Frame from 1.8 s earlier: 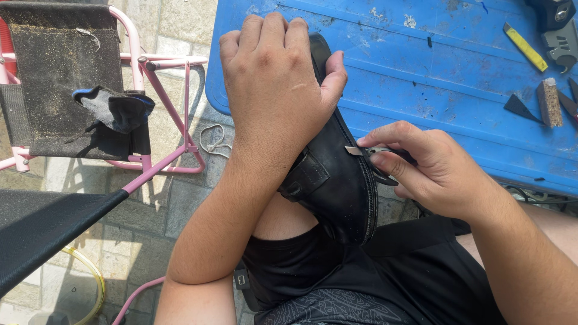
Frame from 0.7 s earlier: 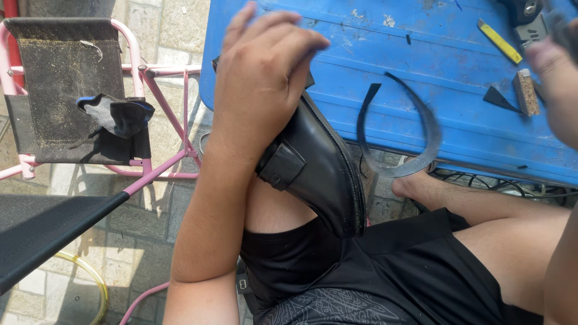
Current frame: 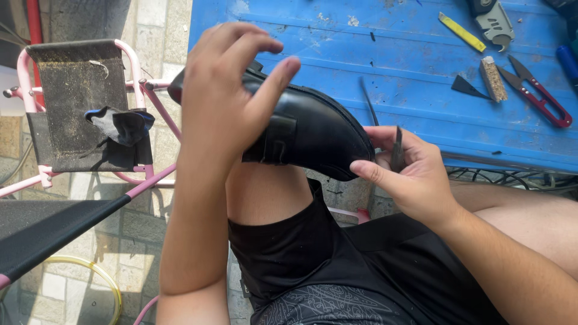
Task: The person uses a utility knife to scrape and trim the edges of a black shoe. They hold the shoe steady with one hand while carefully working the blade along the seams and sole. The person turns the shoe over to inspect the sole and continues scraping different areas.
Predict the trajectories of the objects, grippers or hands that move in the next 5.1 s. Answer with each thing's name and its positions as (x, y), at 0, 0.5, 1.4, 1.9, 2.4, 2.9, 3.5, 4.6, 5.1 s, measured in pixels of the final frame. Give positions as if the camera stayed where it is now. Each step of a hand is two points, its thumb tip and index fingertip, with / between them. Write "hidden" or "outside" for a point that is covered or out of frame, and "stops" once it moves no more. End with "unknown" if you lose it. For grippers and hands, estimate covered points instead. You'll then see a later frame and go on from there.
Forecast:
black leather loafer: (289, 126) (282, 103) (279, 127) (270, 140) (272, 141) (271, 142) (271, 141) (268, 141) (266, 141)
slim dark utility knife: (397, 152) (413, 144) (401, 171) (381, 185) (393, 163) (380, 162) (380, 164) (376, 184) (370, 185)
left hand: (297, 72)/(276, 58) (345, 139)/(351, 95) (350, 189)/(321, 121) (326, 192)/(287, 105) (323, 193)/(284, 119) (329, 194)/(288, 122) (330, 196)/(291, 123) (323, 198)/(286, 122) (319, 201)/(283, 123)
right hand: (358, 166)/(358, 132) (389, 144)/(377, 117) (371, 188)/(366, 138) (360, 200)/(347, 157) (387, 175)/(383, 151) (382, 170)/(377, 151) (383, 171)/(381, 154) (372, 190)/(379, 172) (366, 189)/(370, 171)

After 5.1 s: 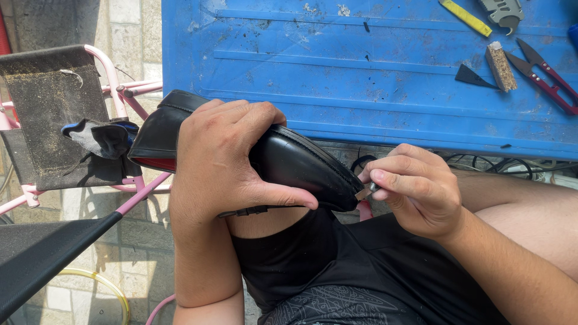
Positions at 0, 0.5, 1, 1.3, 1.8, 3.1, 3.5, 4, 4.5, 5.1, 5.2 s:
slim dark utility knife: (373, 188) (371, 189) (369, 191) (368, 191) (368, 190) (394, 205) (385, 204) (380, 204) (377, 205) (377, 202) (380, 200)
left hand: (320, 211)/(275, 130) (320, 210)/(277, 129) (316, 214)/(276, 130) (316, 214)/(275, 130) (316, 216)/(275, 131) (325, 221)/(285, 136) (321, 221)/(282, 135) (322, 219)/(287, 135) (323, 219)/(288, 135) stops
right hand: (369, 191)/(372, 175) (365, 195)/(369, 177) (362, 193)/(366, 177) (364, 193)/(364, 177) (365, 190)/(364, 175) (389, 209)/(391, 185) (379, 205)/(383, 186) (373, 207)/(375, 187) (370, 207)/(371, 186) (372, 205)/(371, 183) (376, 202)/(374, 180)

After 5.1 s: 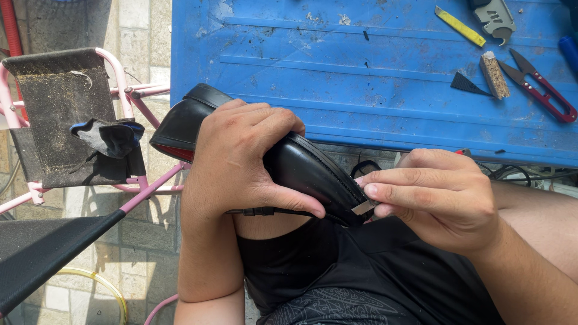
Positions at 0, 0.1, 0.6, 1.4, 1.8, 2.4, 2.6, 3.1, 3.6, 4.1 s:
slim dark utility knife: (374, 203) (378, 201) (378, 200) (372, 198) (371, 195) (377, 190) (377, 189) (374, 185) (370, 184) (365, 182)
right hand: (370, 206)/(369, 184) (373, 204)/(372, 182) (372, 202)/(370, 181) (369, 199)/(365, 179) (369, 197)/(365, 178) (380, 192)/(373, 173) (378, 190)/(373, 172) (377, 187)/(370, 170) (375, 186)/(368, 170) (369, 185)/(362, 169)

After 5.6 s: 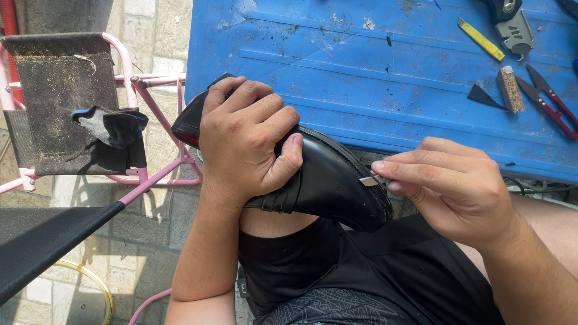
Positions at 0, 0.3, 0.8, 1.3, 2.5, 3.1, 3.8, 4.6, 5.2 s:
slim dark utility knife: (383, 180) (379, 176) (377, 172) (379, 170) (373, 160) (373, 162) (372, 163) (381, 173) (373, 174)
left hand: (300, 137)/(291, 123) (302, 138)/(292, 124) (305, 138)/(294, 125) (305, 139)/(295, 128) (312, 141)/(301, 131) (308, 130)/(307, 117) (314, 139)/(307, 123) (310, 135)/(307, 121) (314, 137)/(308, 125)
right hand: (391, 181)/(379, 165) (385, 182)/(374, 162) (385, 181)/(372, 158) (384, 178)/(373, 156) (379, 164)/(368, 148) (380, 167)/(370, 149) (375, 165)/(368, 149) (381, 177)/(377, 156) (373, 176)/(367, 157)

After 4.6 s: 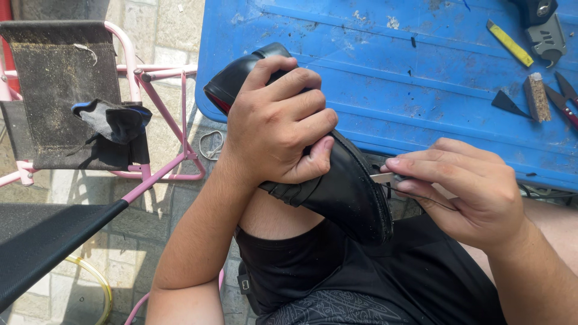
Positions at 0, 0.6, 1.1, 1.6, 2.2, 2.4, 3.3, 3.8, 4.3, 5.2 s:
slim dark utility knife: (397, 179) (390, 179) (384, 176) (382, 174) (376, 171) (380, 171) (377, 166) (372, 163) (371, 160) (373, 156)
left hand: (325, 138)/(322, 123) (330, 141)/(323, 127) (329, 143)/(322, 128) (330, 142)/(323, 128) (329, 143)/(322, 129) (328, 143)/(323, 128) (330, 144)/(323, 127) (330, 142)/(324, 127) (330, 142)/(323, 125) (316, 118)/(312, 92)
right hand: (397, 183)/(394, 161) (388, 181)/(384, 162) (383, 179)/(377, 161) (384, 179)/(375, 161) (381, 176)/(370, 158) (389, 176)/(374, 158) (386, 173)/(370, 154) (380, 172)/(366, 152) (378, 165)/(364, 147) (381, 163)/(366, 144)

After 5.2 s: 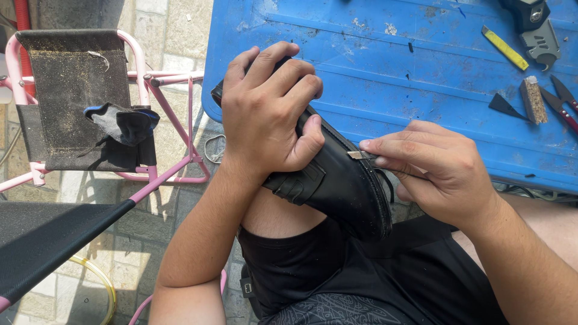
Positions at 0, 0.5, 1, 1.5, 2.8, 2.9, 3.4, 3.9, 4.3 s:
slim dark utility knife: (373, 157) (365, 161) (361, 161) (362, 160) (360, 157) (358, 156) (359, 156) (356, 156) (354, 147)
left hand: (317, 121)/(313, 95) (312, 128)/(310, 97) (313, 130)/(312, 97) (311, 130)/(312, 98) (307, 128)/(310, 99) (307, 128)/(311, 98) (310, 128)/(312, 98) (306, 127)/(310, 100) (302, 125)/(308, 97)
right hand: (381, 165)/(365, 145) (371, 167)/(357, 150) (371, 168)/(352, 148) (371, 165)/(353, 149) (369, 161)/(354, 146) (367, 162)/(352, 146) (363, 160)/(349, 144) (359, 158)/(346, 146) (362, 148)/(351, 134)

